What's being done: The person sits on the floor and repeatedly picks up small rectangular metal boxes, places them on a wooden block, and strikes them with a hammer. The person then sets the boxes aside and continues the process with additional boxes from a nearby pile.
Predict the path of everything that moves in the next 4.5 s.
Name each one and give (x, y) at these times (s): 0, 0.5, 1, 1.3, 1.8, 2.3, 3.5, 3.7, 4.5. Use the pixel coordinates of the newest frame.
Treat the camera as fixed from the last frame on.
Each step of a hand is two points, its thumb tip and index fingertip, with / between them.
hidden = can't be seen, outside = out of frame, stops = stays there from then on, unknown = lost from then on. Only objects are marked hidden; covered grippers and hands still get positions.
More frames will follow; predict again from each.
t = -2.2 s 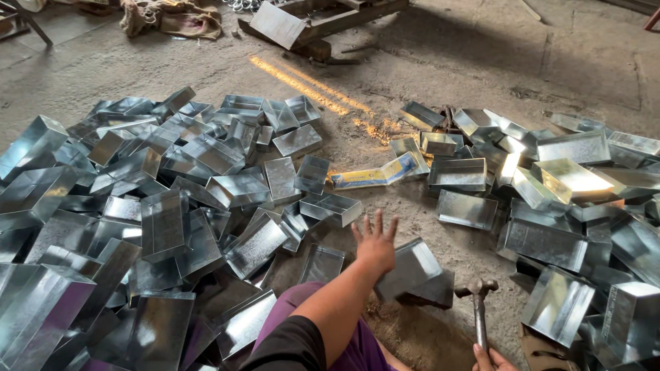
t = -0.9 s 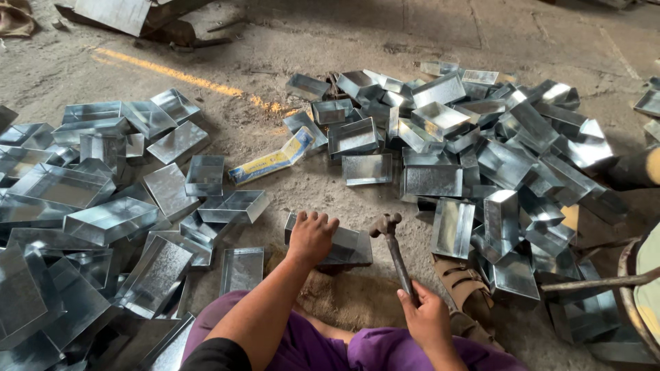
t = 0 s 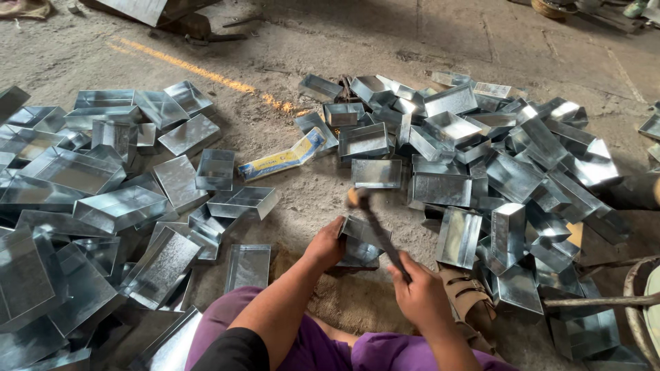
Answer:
ball-peen hammer: (377, 229) (437, 240) (400, 256) (399, 262) (395, 260) (411, 258) (446, 245) (388, 265) (437, 246)
rectangular sheet-metal box: (358, 241) (332, 237) (337, 246) (339, 250) (338, 250) (336, 260) (332, 237) (332, 237) (322, 256)
left hand: (344, 235)/(346, 224) (336, 227)/(345, 221) (335, 229)/(337, 228) (342, 249)/(335, 225) (334, 279)/(338, 224) (343, 262)/(326, 228) (332, 265)/(335, 214) (331, 265)/(335, 214) (330, 257)/(317, 222)
right hand: (391, 266)/(397, 250) (426, 283)/(433, 272) (399, 288)/(405, 280) (395, 290)/(398, 282) (394, 294)/(395, 288) (411, 289)/(418, 279) (435, 293)/(433, 287) (397, 295)/(404, 286) (436, 298)/(434, 290)

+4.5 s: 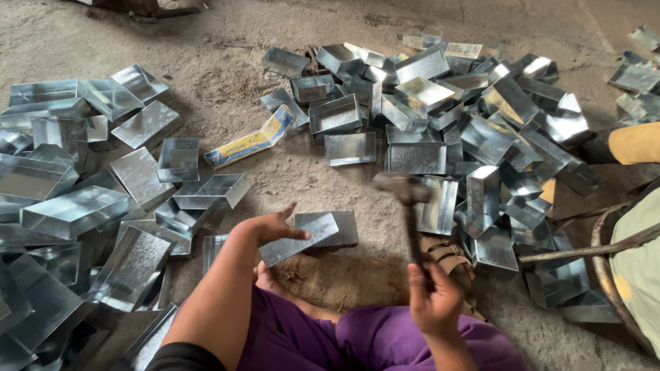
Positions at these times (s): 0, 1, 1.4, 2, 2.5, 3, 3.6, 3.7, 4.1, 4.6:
ball-peen hammer: (410, 218) (376, 250) (373, 249) (410, 187) (397, 233) (394, 236) (369, 229) (378, 229) (362, 261) (362, 272)
rectangular sheet-metal box: (299, 237) (307, 221) (308, 220) (334, 218) (319, 223) (312, 234) (311, 227) (309, 228) (315, 239) (549, 186)
left hand: (306, 238)/(292, 203) (311, 250)/(308, 196) (317, 251)/(307, 193) (336, 249)/(317, 193) (317, 253)/(320, 198) (308, 260)/(314, 208) (310, 255)/(315, 202) (308, 256)/(314, 203) (308, 270)/(317, 211) (504, 202)/(535, 163)
right hand: (411, 270)/(410, 262) (374, 271)/(376, 283) (373, 273)/(374, 282) (406, 238)/(413, 226) (399, 270)/(396, 276) (394, 269)/(397, 264) (373, 259)/(379, 251) (378, 259)/(382, 257) (363, 282)/(366, 287) (364, 294)/(366, 296)

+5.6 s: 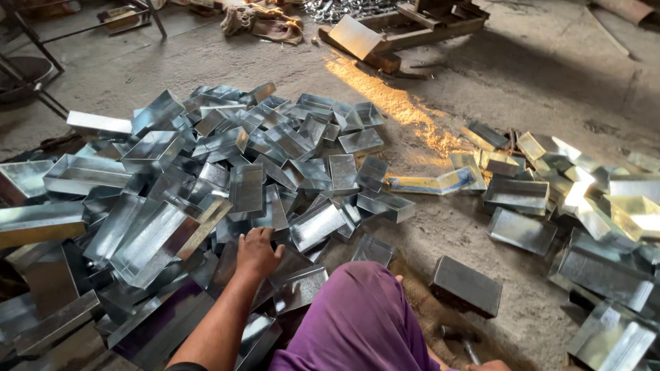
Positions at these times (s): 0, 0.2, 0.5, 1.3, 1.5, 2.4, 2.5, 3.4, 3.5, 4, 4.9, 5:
ball-peen hammer: (473, 350) (472, 351) (475, 354) (496, 359) (537, 343) (510, 310) (501, 314) (506, 330) (515, 328) (534, 296) (519, 255) (509, 262)
rectangular sheet-metal box: (246, 189) (246, 189) (252, 191) (451, 266) (453, 272) (455, 263) (456, 259) (454, 272) (462, 264) (454, 258) (482, 276) (482, 277)
left hand: (282, 247)/(270, 227) (284, 233)/(270, 215) (282, 218)/(264, 206) (422, 268)/(424, 264) (424, 272)/(431, 269) (442, 289)/(460, 246) (443, 285)/(462, 243) (450, 253)/(459, 256) (460, 254)/(468, 253) (457, 255)/(466, 249) (461, 266)/(468, 257) (461, 268)/(467, 261)

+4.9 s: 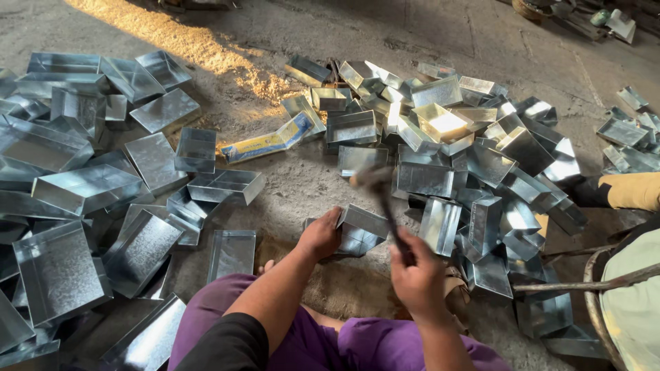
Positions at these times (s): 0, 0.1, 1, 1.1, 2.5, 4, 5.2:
ball-peen hammer: (388, 211) (379, 215) (402, 243) (406, 246) (435, 228) (453, 218) (413, 257)
rectangular sheet-metal box: (359, 231) (359, 231) (335, 228) (333, 233) (329, 222) (338, 227) (328, 234)
right hand: (391, 243)/(399, 228) (386, 248)/(394, 230) (404, 275)/(413, 257) (405, 279)/(415, 261) (427, 265)/(446, 246) (449, 265)/(466, 241) (408, 286)/(417, 274)

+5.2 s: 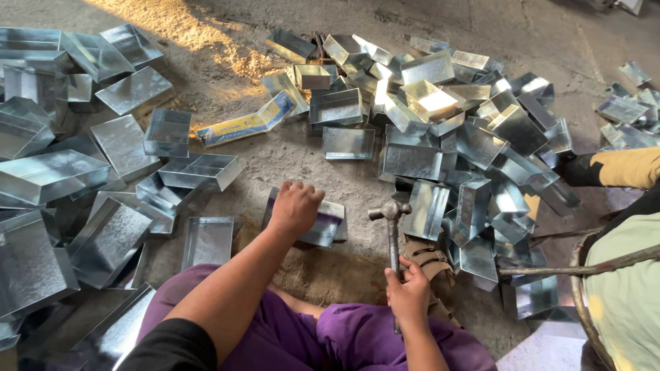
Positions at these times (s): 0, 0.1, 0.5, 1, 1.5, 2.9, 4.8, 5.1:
ball-peen hammer: (393, 240) (394, 239) (375, 233) (480, 232) (383, 224) (364, 263) hidden (349, 272)
rectangular sheet-metal box: (305, 216) (309, 217) (311, 208) (299, 218) (295, 218) (309, 209) (562, 206) (562, 206)
left hand: (310, 202)/(315, 200) (305, 201)/(310, 200) (311, 239)/(314, 182) (307, 215)/(286, 186) (303, 213)/(284, 191) (300, 237)/(303, 184) (92, 323)/(75, 301) (76, 364)/(65, 321)
right hand: (386, 270)/(396, 257) (388, 270)/(397, 258) (379, 264)/(387, 250) (456, 277)/(481, 263) (382, 258)/(392, 243) (364, 280)/(366, 262) unknown

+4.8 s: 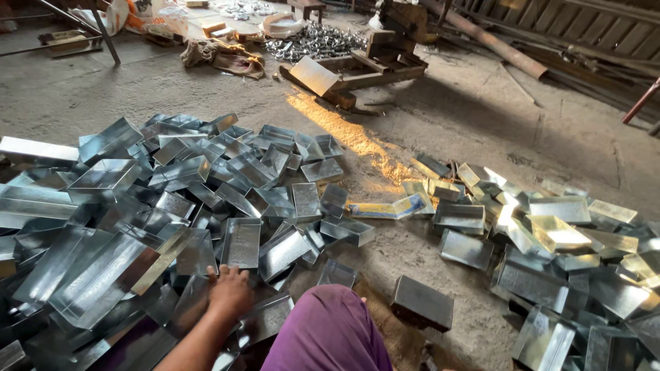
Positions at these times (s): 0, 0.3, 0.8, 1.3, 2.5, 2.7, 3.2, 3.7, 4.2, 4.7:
ball-peen hammer: hidden (434, 356) (437, 366) (482, 342) (517, 312) (485, 317) (626, 299) (493, 278) (546, 307) (537, 315)
rectangular sheet-metal box: (193, 304) (211, 317) (323, 245) (402, 288) (420, 278) (421, 277) (446, 289) (444, 288) (424, 278) (418, 275)
left hand: (248, 291)/(245, 274) (230, 314)/(233, 285) (323, 234)/(323, 216) (393, 265)/(369, 268) (425, 278)/(430, 277) (425, 277)/(430, 277) (429, 280)/(430, 271) (427, 277)/(429, 271) (428, 274)/(439, 276) (413, 304)/(426, 260)

